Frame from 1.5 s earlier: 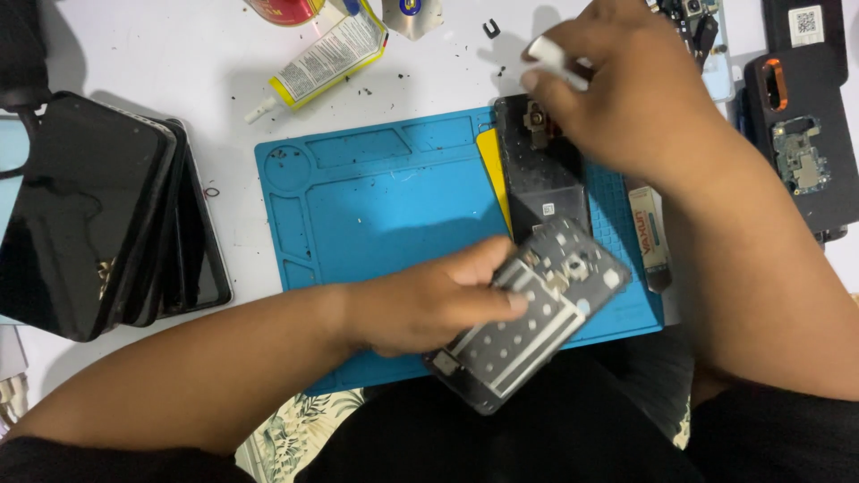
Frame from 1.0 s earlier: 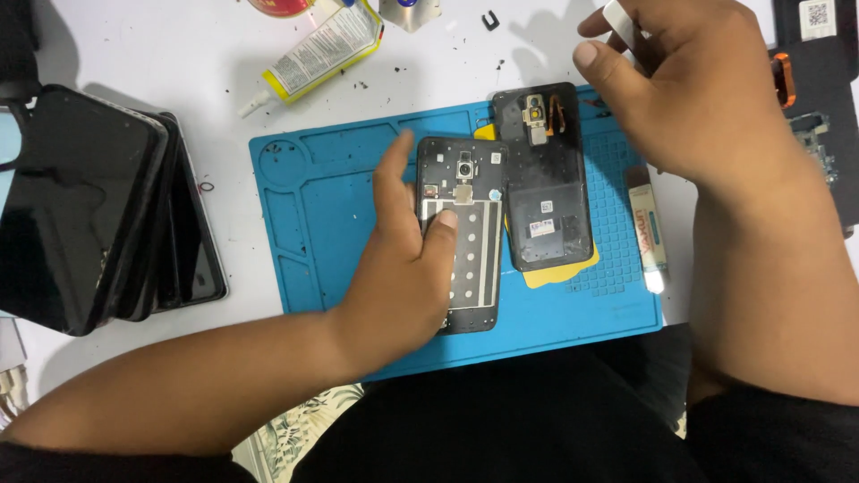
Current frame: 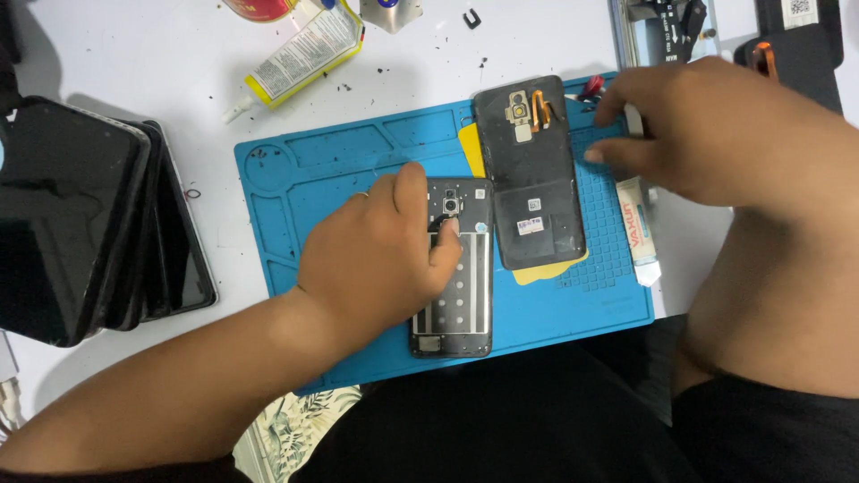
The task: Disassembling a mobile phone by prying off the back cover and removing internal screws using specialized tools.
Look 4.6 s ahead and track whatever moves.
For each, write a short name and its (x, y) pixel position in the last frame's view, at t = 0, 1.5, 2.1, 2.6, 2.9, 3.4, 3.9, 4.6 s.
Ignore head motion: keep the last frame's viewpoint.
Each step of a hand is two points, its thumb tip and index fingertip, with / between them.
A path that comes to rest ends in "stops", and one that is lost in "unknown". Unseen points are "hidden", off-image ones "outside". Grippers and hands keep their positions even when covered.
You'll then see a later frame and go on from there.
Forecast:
black phone back cover: (530, 173) (534, 213) (532, 209) (532, 207) (529, 205) (515, 214) stops
curved metal tweezers: (636, 141) (612, 220) stops
red-capped precision screwdriver: (593, 90) hidden hidden hidden hidden (622, 96) (647, 39) (565, 99)
left hand: (447, 227)/(411, 180) (498, 314)/(480, 205) (491, 379)/(520, 293) (475, 352)/(484, 310) (477, 344)/(479, 307) (500, 284)/(484, 259) (452, 292)/(428, 202) (441, 281)/(421, 202)
right hand: (605, 156)/(612, 126) (554, 161)/(527, 121) (522, 159)/(512, 108) (520, 159)/(513, 111) (516, 156)/(509, 106) (632, 107)/(641, 98) (642, 54)/(665, 55) (538, 108)/(545, 31)

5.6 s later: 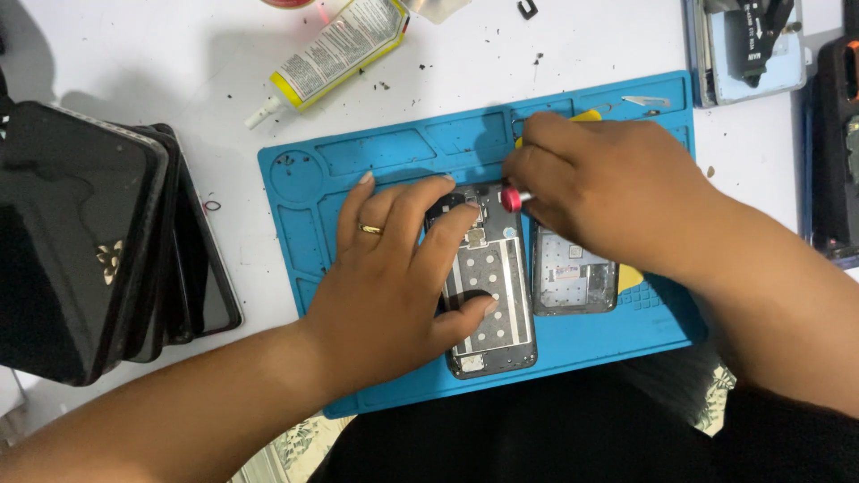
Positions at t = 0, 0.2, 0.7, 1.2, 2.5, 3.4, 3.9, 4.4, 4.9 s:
black phone back cover: (576, 255) (576, 255) (576, 255) (576, 255) (587, 232) (577, 231) stops
red-capped precision screwdriver: (525, 197) (543, 181) (513, 206) (647, 108) (600, 179) (599, 172) (595, 171) stops
left hand: (487, 306)/(467, 218) (487, 307)/(466, 213) (489, 305)/(465, 206) (488, 304)/(466, 203) (490, 310)/(422, 252) (422, 221)/(438, 189) (408, 220)/(438, 196) (392, 196)/(435, 195) (410, 197)/(438, 196)
right hand: (532, 186)/(518, 166) (543, 184)/(517, 158) (521, 185)/(533, 183) (594, 87)/(598, 5) (558, 181)/(545, 147) (576, 215)/(547, 132) (573, 220)/(544, 133) stops

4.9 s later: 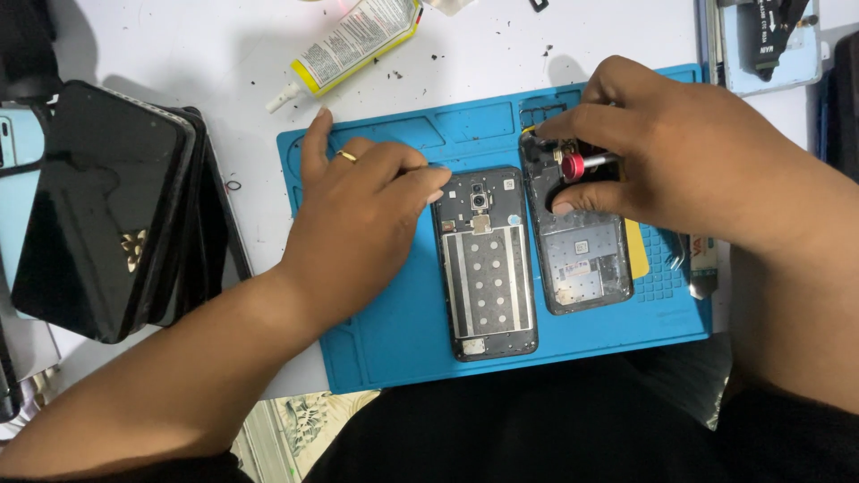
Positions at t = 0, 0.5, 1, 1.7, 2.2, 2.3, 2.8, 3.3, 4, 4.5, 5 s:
black phone back cover: (577, 223) (577, 224) (578, 223) (578, 223) (577, 221) (578, 222) (576, 223) (575, 225) (576, 226) (567, 221) (550, 249)
red-capped precision screwdriver: (593, 162) (591, 162) (594, 164) (593, 163) (591, 164) (593, 164) (592, 165) (592, 164) (591, 166) (615, 146) (637, 102)
left hand: (416, 181)/(441, 181) (406, 177)/(430, 182) (409, 188)/(432, 181) (413, 182)/(422, 188) (393, 167)/(413, 192) (401, 166)/(420, 184) (412, 163)/(414, 201) (413, 166)/(396, 165) (402, 169)/(421, 189) (417, 171)/(415, 203) (391, 175)/(410, 208)
right hand: (571, 211)/(545, 126) (573, 212)/(546, 130) (574, 208)/(544, 129) (574, 209)/(547, 128) (573, 210)/(543, 127) (572, 209)/(547, 128) (571, 208)/(544, 128) (572, 212)/(545, 130) (570, 212)/(545, 128) (566, 175)/(557, 102) (613, 103)/(585, 108)

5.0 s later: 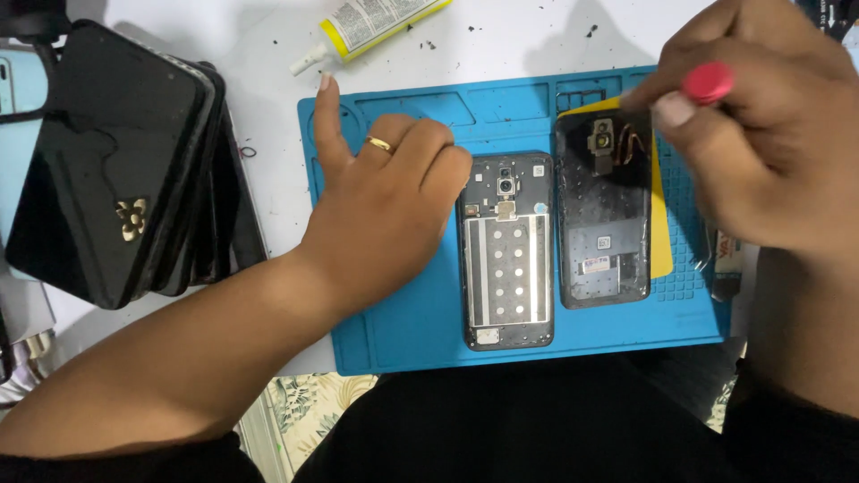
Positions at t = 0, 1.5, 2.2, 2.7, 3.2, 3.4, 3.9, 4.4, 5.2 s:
red-capped precision screwdriver: (694, 91) (544, 175) hidden hidden (574, 190) (580, 183) (593, 163) (608, 142) (620, 134)
left hand: (417, 154)/(435, 190) (468, 184)/(445, 198) (468, 185)/(446, 196) (464, 191)/(483, 172) (464, 204)/(482, 171) (458, 194)/(484, 172) stops
right hand: (668, 91)/(633, 95) (549, 190)/(550, 136) (544, 181)/(533, 172) (596, 168)/(546, 157) (563, 214)/(540, 206) (573, 171)/(555, 165) (593, 172)/(568, 137) (599, 162)/(635, 55) (587, 206)/(559, 175)

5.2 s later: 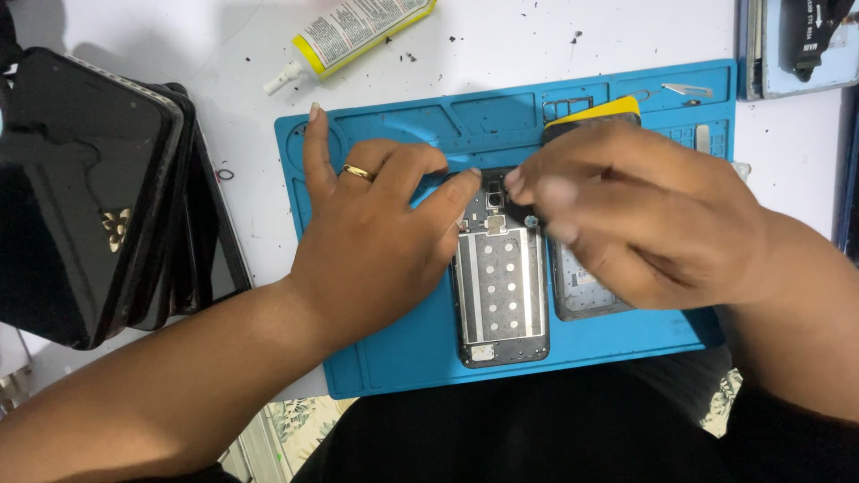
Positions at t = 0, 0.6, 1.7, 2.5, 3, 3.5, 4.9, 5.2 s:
red-capped precision screwdriver: (612, 149) (622, 142) (667, 116) (661, 115) (616, 137) hidden hidden (623, 170)
left hand: (443, 213)/(469, 186) (443, 214)/(471, 184) (448, 212)/(474, 182) (451, 214)/(467, 165) stops
right hand: (580, 223)/(549, 196) (600, 169)/(703, 11) (613, 166)/(602, 154) (594, 166)/(646, 47) (569, 171)/(642, 54) (539, 192)/(569, 162) (591, 181)/(575, 152) (579, 181)/(569, 186)

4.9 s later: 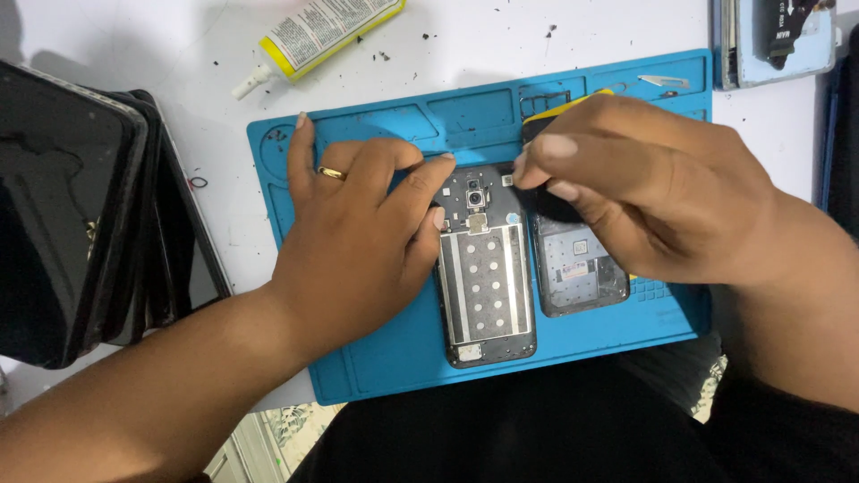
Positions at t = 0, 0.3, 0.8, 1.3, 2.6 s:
red-capped precision screwdriver: hidden (597, 163) (590, 151) (586, 150) (535, 173)
right hand: (567, 176)/(546, 147) (555, 176)/(543, 182) (591, 150)/(555, 157) (583, 160)/(597, 89) (540, 215)/(548, 193)

